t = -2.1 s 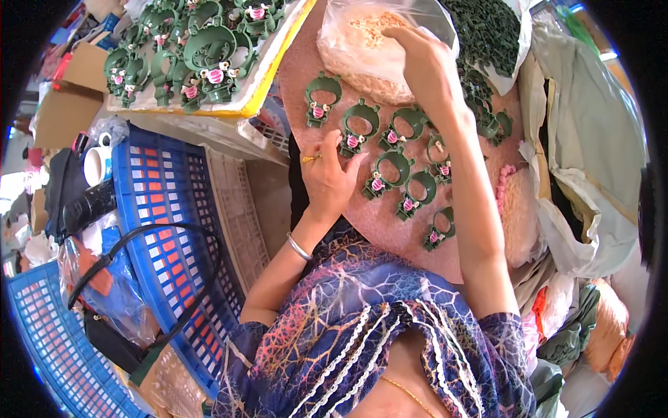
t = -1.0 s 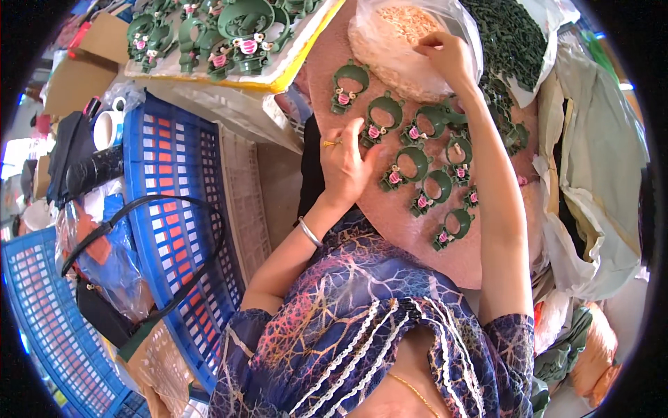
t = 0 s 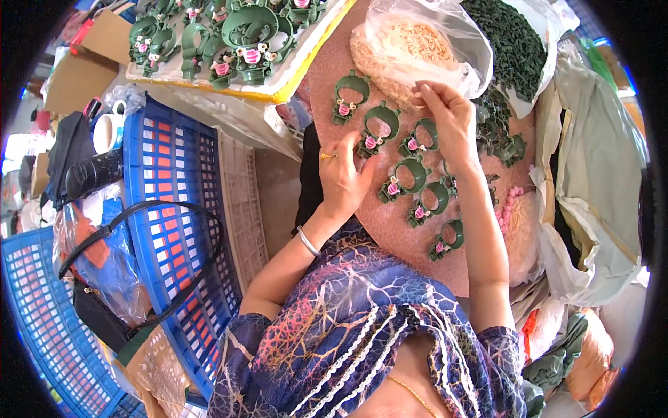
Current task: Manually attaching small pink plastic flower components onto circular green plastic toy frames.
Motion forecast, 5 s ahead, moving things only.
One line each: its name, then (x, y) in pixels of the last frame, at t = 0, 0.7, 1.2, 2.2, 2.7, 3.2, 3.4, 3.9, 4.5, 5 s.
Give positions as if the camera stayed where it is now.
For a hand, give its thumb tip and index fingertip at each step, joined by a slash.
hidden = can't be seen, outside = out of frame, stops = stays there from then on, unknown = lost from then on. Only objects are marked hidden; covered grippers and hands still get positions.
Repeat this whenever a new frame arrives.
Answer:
green ring frame with pink flower: (378, 127) (377, 129) (397, 133) (408, 145) (409, 146) (371, 127) stops
green ring frame with pink flower: (404, 179) (404, 179) (404, 179) (404, 179) (404, 179) (404, 179) (404, 179) (404, 178) (409, 158) (412, 162)
left hand: (377, 157)/(358, 131) (374, 156)/(357, 131) (389, 164)/(370, 135) (396, 177)/(387, 149) (398, 179)/(386, 154) (371, 155)/(348, 127) (374, 158)/(352, 130) (397, 203)/(387, 171) (397, 186)/(381, 158) (399, 189)/(388, 161)
right hand: (425, 88)/(417, 84) (433, 100)/(423, 105) (432, 128)/(427, 123) (408, 154)/(408, 143) (412, 154)/(407, 130) (417, 124)/(411, 111) (411, 120)/(400, 113) (421, 138)/(412, 133) (415, 184)/(417, 177) (414, 183)/(417, 176)

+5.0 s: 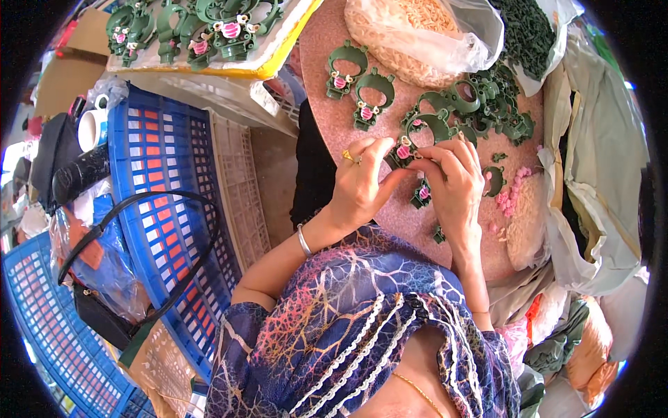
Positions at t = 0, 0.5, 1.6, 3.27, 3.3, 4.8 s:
green ring frame with pink flower: (416, 139) (418, 140) (397, 136) (431, 149) (430, 149) (425, 172)
left hand: (403, 168)/(390, 137) (404, 167)/(388, 139) (385, 162)/(362, 134) (410, 175)/(402, 150) (410, 175)/(400, 150) (415, 196)/(409, 172)
right hand: (419, 162)/(422, 154) (417, 164)/(427, 156) (464, 144)/(462, 137) (416, 175)/(427, 172) (416, 175)/(427, 169) (428, 169)/(430, 134)

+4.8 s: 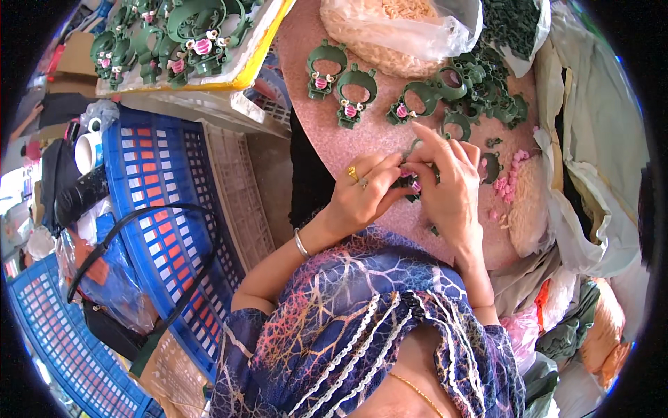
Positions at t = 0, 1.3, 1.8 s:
green ring frame with pink flower: (413, 165) (355, 149) (355, 149)
left hand: (408, 190)/(399, 166) (402, 112)/(403, 70) (417, 121)/(408, 73)
right hand: (418, 162)/(416, 126) (438, 128)/(434, 125) (439, 110)/(436, 93)

